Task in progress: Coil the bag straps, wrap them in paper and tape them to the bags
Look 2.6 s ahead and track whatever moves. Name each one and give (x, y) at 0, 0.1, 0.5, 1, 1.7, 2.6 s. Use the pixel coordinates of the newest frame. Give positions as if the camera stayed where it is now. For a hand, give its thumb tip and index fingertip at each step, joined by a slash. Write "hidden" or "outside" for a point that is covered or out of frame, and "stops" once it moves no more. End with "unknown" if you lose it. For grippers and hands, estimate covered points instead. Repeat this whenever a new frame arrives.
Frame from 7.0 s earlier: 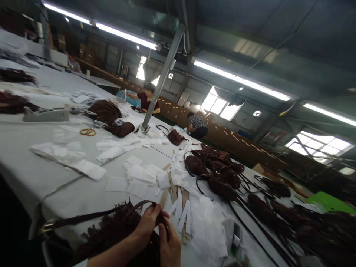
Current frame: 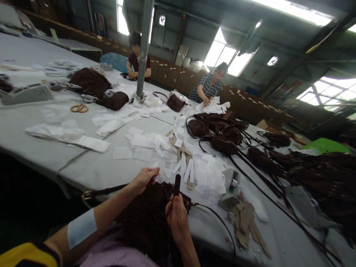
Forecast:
brown fringed bag with strap: (150, 219) (150, 216) (150, 217) (153, 214) (152, 223) (154, 207)
long translucent white paper sleeve: (159, 174) (159, 170) (159, 170) (168, 188) (162, 176) (148, 126)
left hand: (162, 168)/(159, 176) (161, 165)/(158, 173) (163, 164)/(159, 173) (172, 175)/(166, 184) (163, 173)/(158, 181) (154, 129)/(153, 135)
right hand: (175, 195)/(168, 203) (174, 198)/(167, 208) (166, 202)/(161, 217) (172, 192)/(170, 193) (173, 207)/(166, 222) (193, 194)/(189, 208)

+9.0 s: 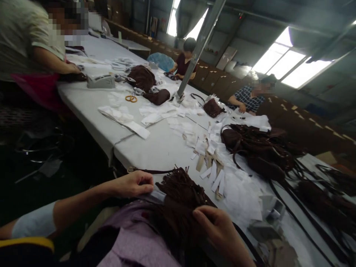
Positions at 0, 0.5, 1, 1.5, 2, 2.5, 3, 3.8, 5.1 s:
brown fringed bag with strap: (181, 208) (199, 207) (202, 190) (200, 194) (199, 205) (196, 208) (193, 207) (201, 216) (204, 214)
long translucent white paper sleeve: (153, 197) (145, 162) (158, 151) (173, 163) (173, 169) (172, 181) (159, 200) (189, 180) (197, 191)
left hand: (155, 189)/(150, 191) (178, 136)/(172, 139) (185, 138)/(176, 139) (208, 155)/(201, 155) (207, 166)/(200, 166) (167, 177)/(168, 178) (167, 195)/(159, 196) (208, 178)/(200, 175) (229, 195)/(224, 191)
right hand: (191, 210)/(191, 221) (227, 170)/(221, 177) (245, 181)/(240, 196) (217, 174)/(213, 185) (217, 195)/(210, 191) (207, 214)/(204, 213) (201, 218)/(196, 217) (226, 227)/(221, 219) (221, 202)/(220, 199)

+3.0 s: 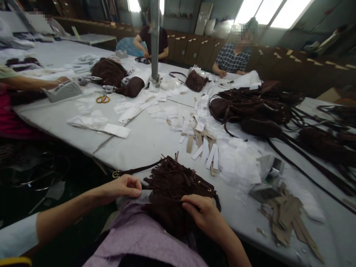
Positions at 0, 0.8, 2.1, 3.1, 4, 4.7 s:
brown fringed bag with strap: (175, 194) (182, 201) (187, 198) (190, 197) (189, 199) (181, 200)
long translucent white paper sleeve: (135, 199) (156, 171) (176, 176) (176, 167) (174, 173) (169, 176)
left hand: (142, 192)/(137, 194) (181, 161)/(172, 160) (212, 169)/(207, 167) (209, 163)/(201, 159) (208, 176)/(194, 176) (185, 168)/(190, 168)
right hand: (185, 203)/(180, 203) (216, 202)/(211, 195) (206, 179)/(207, 176) (207, 184)/(207, 172) (204, 183)/(205, 177) (203, 179)/(200, 181)

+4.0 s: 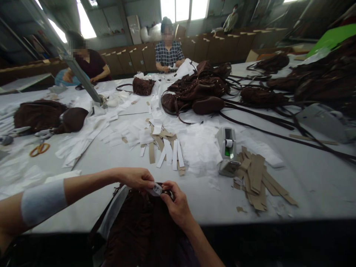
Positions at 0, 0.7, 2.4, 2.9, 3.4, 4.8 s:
brown fringed bag with strap: (144, 226) (141, 230) (92, 246) (131, 238) (133, 246) (128, 225)
long translucent white paper sleeve: (117, 205) (119, 208) (33, 173) (102, 191) (112, 202) (68, 184)
left hand: (158, 186)/(147, 193) (140, 186)/(146, 182) (2, 166)/outside unknown
right hand: (163, 193)/(163, 184) (161, 189)/(160, 191) unknown

